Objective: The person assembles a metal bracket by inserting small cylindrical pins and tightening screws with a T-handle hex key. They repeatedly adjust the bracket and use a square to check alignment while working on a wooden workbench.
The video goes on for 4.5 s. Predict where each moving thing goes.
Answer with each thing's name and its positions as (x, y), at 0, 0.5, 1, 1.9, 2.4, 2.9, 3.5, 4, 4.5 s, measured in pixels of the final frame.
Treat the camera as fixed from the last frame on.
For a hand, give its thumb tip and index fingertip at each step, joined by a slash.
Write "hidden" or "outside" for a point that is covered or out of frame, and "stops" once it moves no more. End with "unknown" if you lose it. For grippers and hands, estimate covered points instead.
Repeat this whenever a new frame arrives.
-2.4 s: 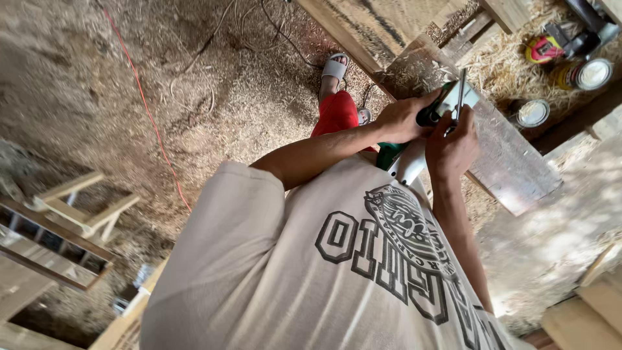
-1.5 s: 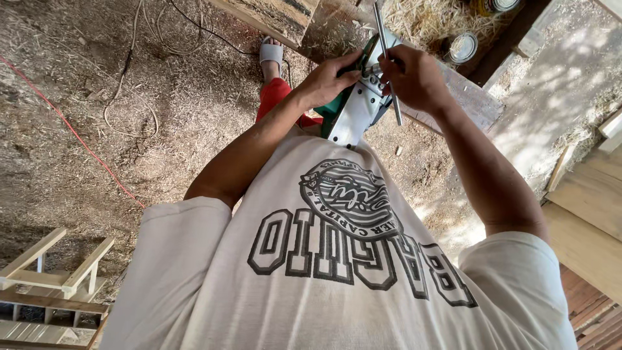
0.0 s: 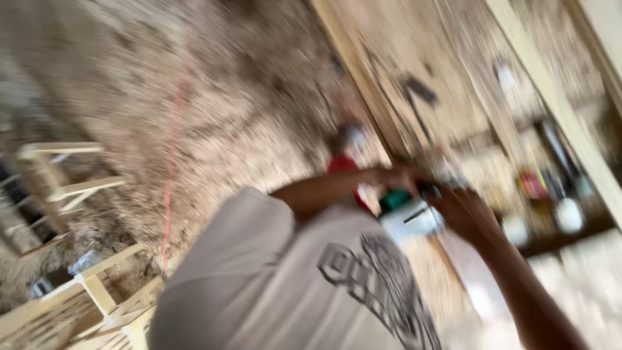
green and silver electric planer: (413, 214) (419, 220) (426, 221) (425, 222) (426, 222) (422, 220) (417, 223) (417, 220) (413, 213)
steel T-handle wrench: (426, 206) (460, 217) (462, 215) (462, 229) (463, 236) (467, 229) (453, 209) (456, 233) (471, 238)
left hand: (430, 198)/(450, 179) (434, 206)/(442, 189) (438, 207)/(447, 191) (439, 210)/(441, 189) (438, 210)/(440, 189) (432, 207)/(438, 190) (431, 204)/(438, 188) (426, 206)/(427, 186) (422, 201)/(425, 181)
right hand: (430, 202)/(425, 190) (452, 215)/(450, 218) (447, 217)/(443, 213) (447, 227)/(444, 219) (459, 232)/(458, 232) (456, 227)/(456, 220) (432, 214)/(434, 213) (446, 228)/(445, 228) (454, 233)/(447, 231)

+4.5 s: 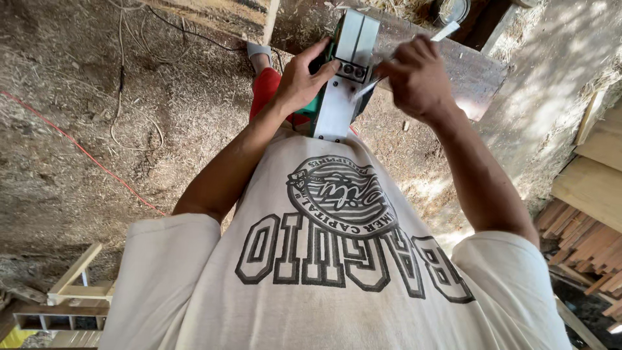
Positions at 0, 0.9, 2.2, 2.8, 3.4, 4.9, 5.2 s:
green and silver electric planer: (341, 82) (332, 73) (329, 66) (327, 64) (329, 57) (328, 70) (328, 71)
steel T-handle wrench: (403, 61) (422, 44) stops
left hand: (337, 64)/(326, 37) (327, 48)/(326, 40) (327, 22)/(311, 15) (321, 20)/(305, 14) (318, 20)/(306, 18) (327, 29)/(323, 19) (324, 31)/(323, 19)
right hand: (391, 66)/(384, 70) (352, 62)/(351, 52) (340, 43)/(338, 34) (339, 41)/(338, 34) (339, 38)/(338, 32) (336, 51)/(331, 40) (333, 53)/(335, 46)

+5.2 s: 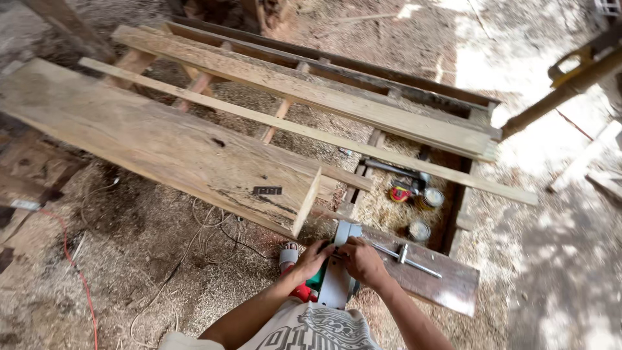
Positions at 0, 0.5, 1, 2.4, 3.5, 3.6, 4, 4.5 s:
left hand: (335, 244)/(335, 239) (332, 248)/(336, 244) (333, 249)/(337, 247) (335, 249)/(338, 246) (331, 248)/(332, 249) (332, 250)/(325, 244) (329, 255)/(325, 245) (333, 259)/(328, 248)

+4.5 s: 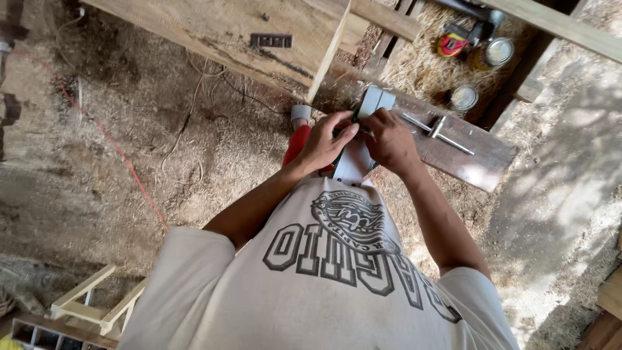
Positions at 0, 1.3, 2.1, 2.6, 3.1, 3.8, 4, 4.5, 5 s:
left hand: (355, 128)/(350, 112) (328, 90)/(327, 85) (267, 47)/(266, 35) (352, 127)/(354, 125) (351, 128)/(352, 125) (350, 127)/(352, 124) (351, 131)/(349, 125) (347, 124)/(349, 124) (346, 123)/(345, 121)
right hand: (367, 135)/(365, 128) (372, 121)/(369, 113) (394, 128)/(397, 127) (372, 138)/(376, 135) (370, 138)/(379, 139) (372, 138)/(378, 140) (371, 139)/(374, 133) (370, 138)/(378, 139) (370, 133)/(373, 132)

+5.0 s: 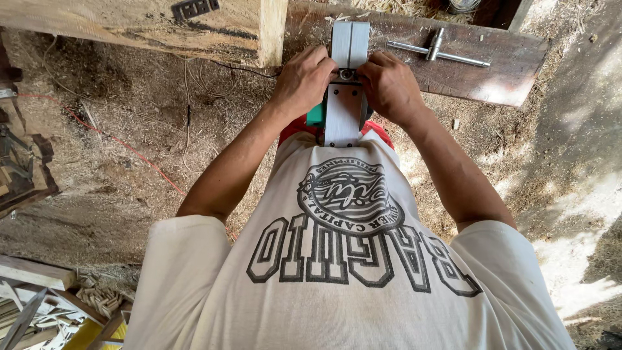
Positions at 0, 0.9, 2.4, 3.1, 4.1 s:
left hand: (329, 72)/(328, 71) (326, 96)/(320, 77) (339, 113)/(329, 84) (341, 114)/(331, 80) (336, 80)/(326, 76)
right hand: (358, 77)/(362, 74) (373, 85)/(375, 73) (360, 112)/(369, 84) (372, 110)/(371, 86) (376, 87)/(374, 81)

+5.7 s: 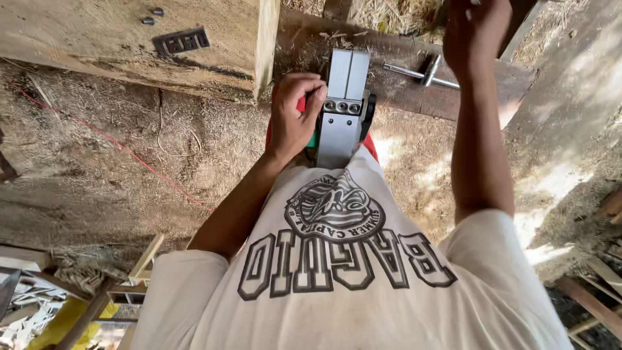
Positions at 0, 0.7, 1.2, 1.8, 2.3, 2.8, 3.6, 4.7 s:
try square with dark handle: hidden (418, 143) (471, 122) (460, 110) (458, 112) (455, 108) (465, 121) (447, 133)
left hand: (324, 92)/(322, 85) (408, 169)/(406, 166) (325, 114)/(321, 102) (328, 116)/(325, 107) (327, 124)/(325, 111) (325, 115)/(323, 105) (322, 110)/(317, 109) (319, 108)/(315, 108)

